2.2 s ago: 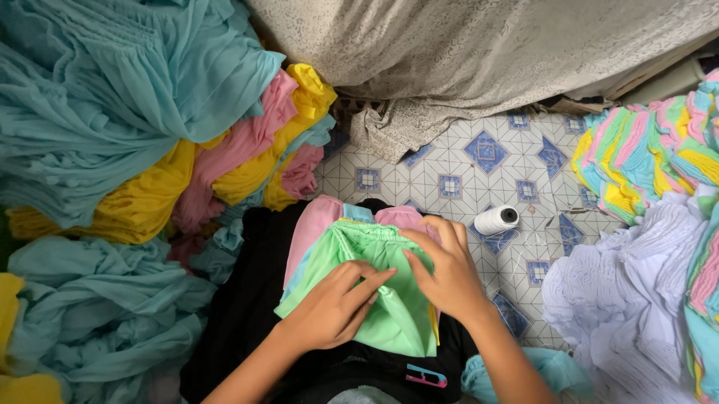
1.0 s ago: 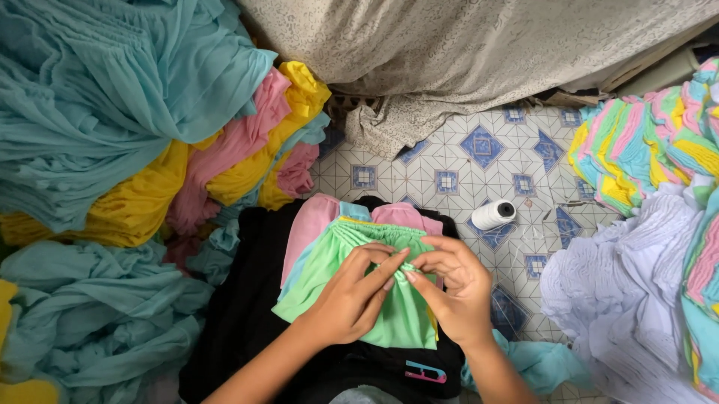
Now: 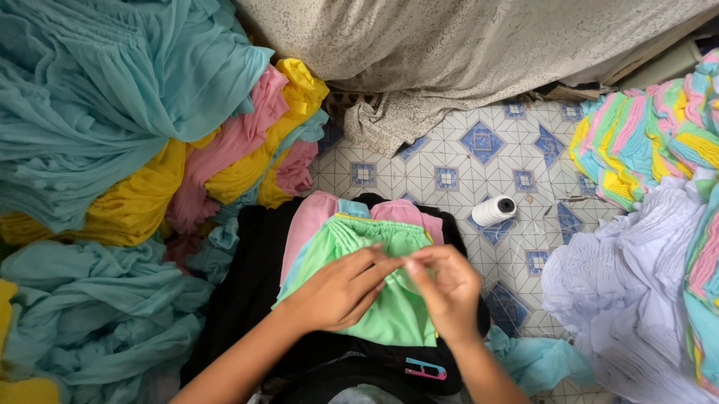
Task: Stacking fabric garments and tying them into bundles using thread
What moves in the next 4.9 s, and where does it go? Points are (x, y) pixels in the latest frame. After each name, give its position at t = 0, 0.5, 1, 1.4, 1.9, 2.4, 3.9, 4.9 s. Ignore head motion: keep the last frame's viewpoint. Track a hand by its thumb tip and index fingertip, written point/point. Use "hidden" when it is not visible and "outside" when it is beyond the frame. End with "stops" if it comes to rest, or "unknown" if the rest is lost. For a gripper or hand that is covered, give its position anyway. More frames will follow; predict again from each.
left hand: (379, 287)/(401, 259) (368, 294)/(390, 266) (384, 288)/(404, 255) (381, 281)/(399, 250) (376, 288)/(400, 256) (358, 297)/(383, 262) (375, 281)/(400, 253) (352, 282)/(385, 259)
right hand: (409, 268)/(413, 254) (416, 250)/(416, 241) (403, 280)/(411, 242) (398, 283)/(406, 246) (409, 262)/(411, 245) (420, 253)/(423, 238) (406, 274)/(411, 250) (407, 243)/(404, 232)

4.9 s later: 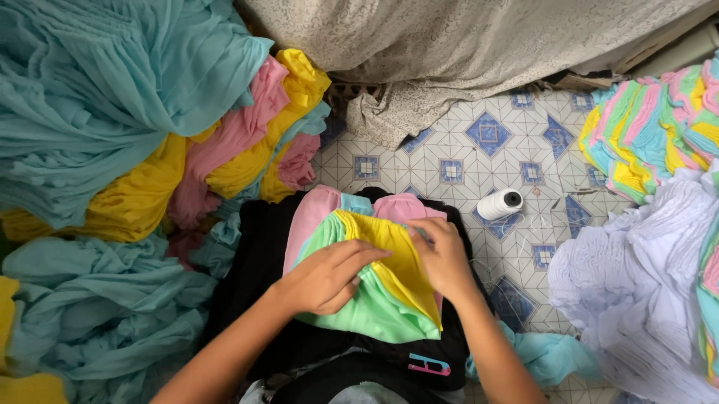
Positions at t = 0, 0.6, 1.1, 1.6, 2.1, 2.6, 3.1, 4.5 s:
left hand: (350, 275)/(384, 251) (342, 277)/(378, 249) (362, 274)/(397, 242) (366, 269)/(392, 236) (361, 260)/(393, 233) (328, 277)/(370, 245) (347, 271)/(383, 239) (371, 264)/(401, 231)
right hand: (407, 235)/(404, 224) (399, 264)/(401, 245) (398, 266)/(398, 255) (396, 265)/(388, 251) (399, 248)/(390, 245) (408, 240)/(406, 231) (415, 240)/(417, 224) (392, 258)/(408, 235)

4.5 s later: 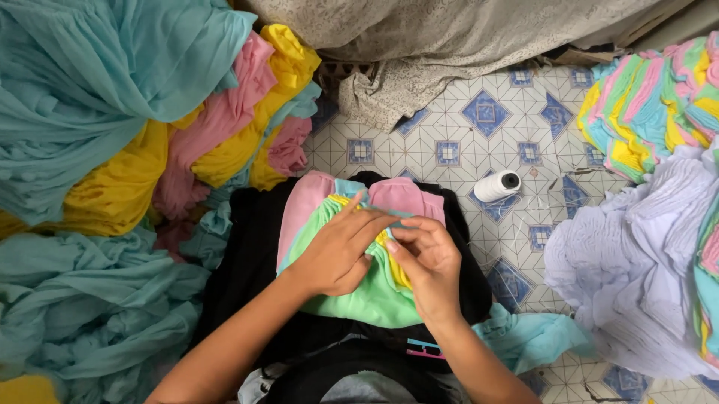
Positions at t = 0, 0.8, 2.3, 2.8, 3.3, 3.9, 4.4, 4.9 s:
left hand: (365, 252)/(395, 218) (329, 274)/(369, 231) (330, 271)/(375, 234) (327, 274)/(372, 230) (351, 269)/(392, 224) (343, 260)/(386, 226) (317, 288)/(366, 244) (325, 284)/(371, 237)
right hand: (386, 246)/(403, 221) (407, 235)/(409, 226) (401, 222)/(400, 214) (415, 241)/(412, 229) (388, 247)/(403, 212) (415, 234)/(399, 206) (394, 244)/(392, 228) (400, 238)/(398, 223)

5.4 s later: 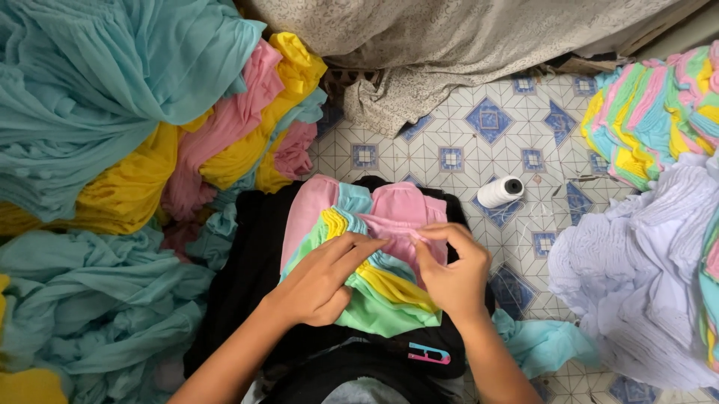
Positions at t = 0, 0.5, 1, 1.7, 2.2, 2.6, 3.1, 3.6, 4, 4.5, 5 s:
left hand: (339, 286)/(385, 240) (343, 281)/(389, 235) (347, 277)/(387, 230) (304, 289)/(355, 234) (334, 283)/(382, 236) (330, 275)/(377, 222) (333, 261)/(378, 222) (315, 277)/(361, 233) (307, 273)/(352, 227) (310, 272)/(355, 226) (331, 275)/(374, 228)
right hand: (416, 241)/(416, 238) (390, 256)/(402, 243) (427, 265)/(406, 229) (388, 236)/(374, 224) (393, 242)/(407, 204) (379, 243)/(393, 200) (417, 225)/(390, 200) (352, 214)/(347, 224) (403, 241)/(389, 225) (409, 223)/(401, 216) (377, 240)/(395, 191)

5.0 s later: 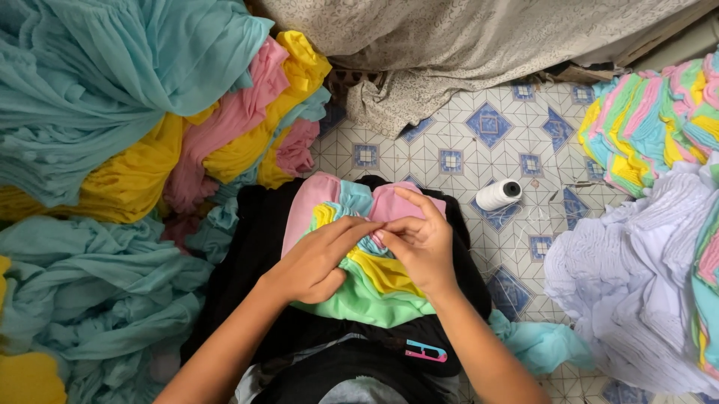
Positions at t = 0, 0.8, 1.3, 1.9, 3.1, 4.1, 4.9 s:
left hand: (335, 269)/(379, 224) (332, 266)/(368, 217) (332, 269)/(365, 217) (337, 266)/(375, 220) (350, 259)/(392, 224) (350, 256)/(390, 219) (357, 257)/(389, 208)
right hand: (380, 236)/(399, 189) (373, 234)/(390, 197) (364, 243)/(385, 194) (368, 245)/(396, 193) (544, 203)/(529, 204) (543, 199)/(524, 200) (460, 238)/(451, 232)

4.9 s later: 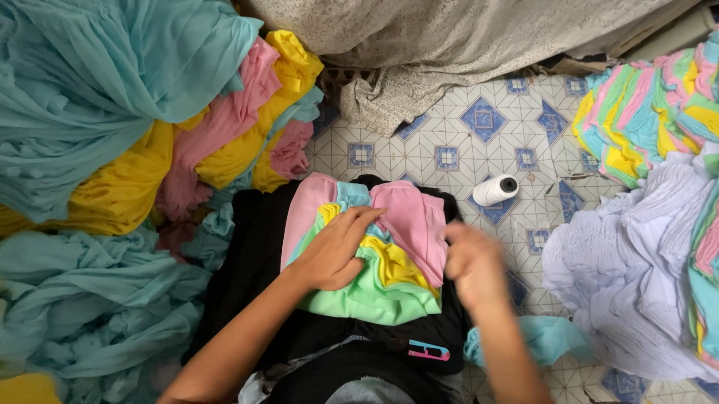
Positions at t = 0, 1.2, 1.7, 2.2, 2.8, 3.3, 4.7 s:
needle with white thread: hidden (373, 302) (379, 285) (382, 299) (380, 300) (381, 277) (378, 254)
left hand: (351, 260)/(383, 209) (359, 264)/(374, 212) (364, 270)/(375, 219) (359, 270)/(379, 219) (358, 272)/(380, 221) (359, 274)/(378, 227) (349, 259)/(371, 232)
right hand: (455, 237)/(446, 231) (357, 301)/(355, 306) (367, 289)/(365, 289) (370, 294)/(369, 285) (371, 294)/(369, 284) (371, 275)/(370, 268) (360, 251)/(357, 245)

